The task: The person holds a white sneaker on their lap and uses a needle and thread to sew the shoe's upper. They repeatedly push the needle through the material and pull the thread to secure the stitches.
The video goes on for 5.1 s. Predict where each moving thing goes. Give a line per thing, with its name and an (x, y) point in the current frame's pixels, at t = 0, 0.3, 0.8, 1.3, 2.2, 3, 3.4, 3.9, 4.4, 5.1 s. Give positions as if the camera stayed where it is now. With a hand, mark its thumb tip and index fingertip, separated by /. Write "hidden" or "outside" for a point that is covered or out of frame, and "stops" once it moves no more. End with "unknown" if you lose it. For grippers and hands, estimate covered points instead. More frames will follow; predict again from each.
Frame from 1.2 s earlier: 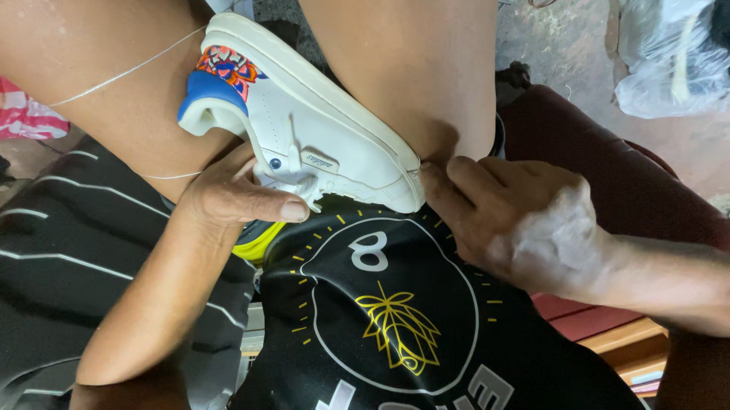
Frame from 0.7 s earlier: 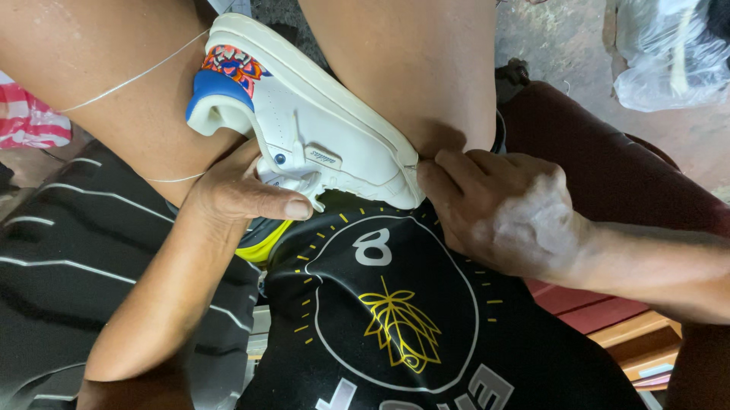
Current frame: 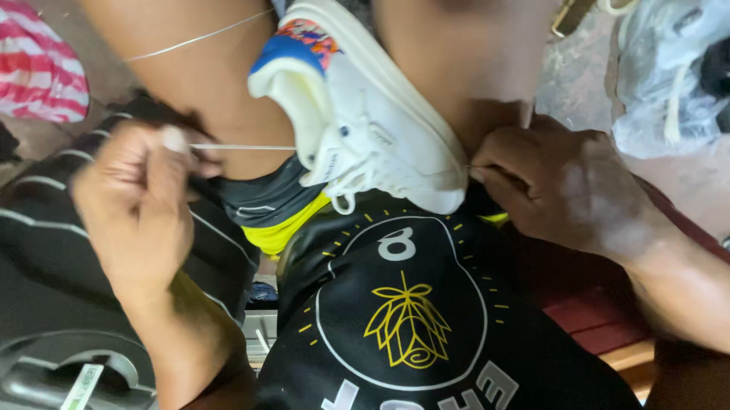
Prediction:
white sneaker with blue and patterned heel: (365, 114) (375, 125) (363, 123) (365, 106) (362, 128) (346, 124) (351, 123) (361, 129) (359, 132) (373, 104)
sewing awl with brass-colored handle: hidden hidden hidden (523, 179) (464, 182) (447, 174) hidden hidden hidden hidden
white sewing thread: (234, 147) (204, 146) (274, 151) (216, 147) (235, 144) (226, 137) (229, 139) (228, 145) (496, 172) (478, 167)
left hand: (185, 145)/(193, 155) (280, 180)/(262, 153) (264, 135)/(279, 144) (335, 148)/(351, 145) (363, 169)/(371, 148) (364, 167)/(373, 153) (362, 174)/(367, 155) (363, 183)/(375, 158) (354, 176)/(368, 145) (471, 169)/(481, 155)
right hand: (479, 172)/(492, 165) (496, 179)/(500, 164) (492, 176)/(490, 167) (396, 222)/(350, 195) (479, 200)/(486, 184) (457, 184)/(466, 177) (480, 183)/(482, 175) (468, 192)/(530, 188) (510, 190)/(571, 184) (495, 184)/(528, 173)

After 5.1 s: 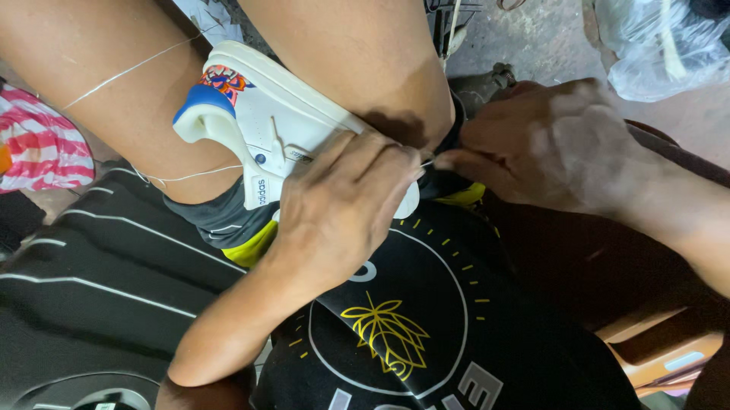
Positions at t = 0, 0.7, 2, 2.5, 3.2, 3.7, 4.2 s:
white sneaker with blue and patterned heel: (283, 128) (256, 125) (265, 159) (313, 153) (312, 160) (316, 151) (306, 148)
sewing awl with brass-colored handle: hidden (445, 169) hidden (442, 192) (444, 182) hidden hidden
white sewing thread: (427, 164) (370, 200) (404, 144) (423, 187) (420, 183) (432, 186) (420, 176)
left hand: (406, 171)/(410, 156) (333, 202)/(336, 148) (392, 217)/(367, 124) (257, 200)/(221, 231) (278, 198)/(274, 174) (291, 182)/(300, 170) (299, 201)/(300, 167)
right hand: (456, 176)/(491, 157) (433, 205)/(432, 200) (461, 197)/(437, 163) (400, 227)/(409, 163) (400, 215)/(407, 154) (453, 230)/(435, 128) (430, 178)/(440, 177)

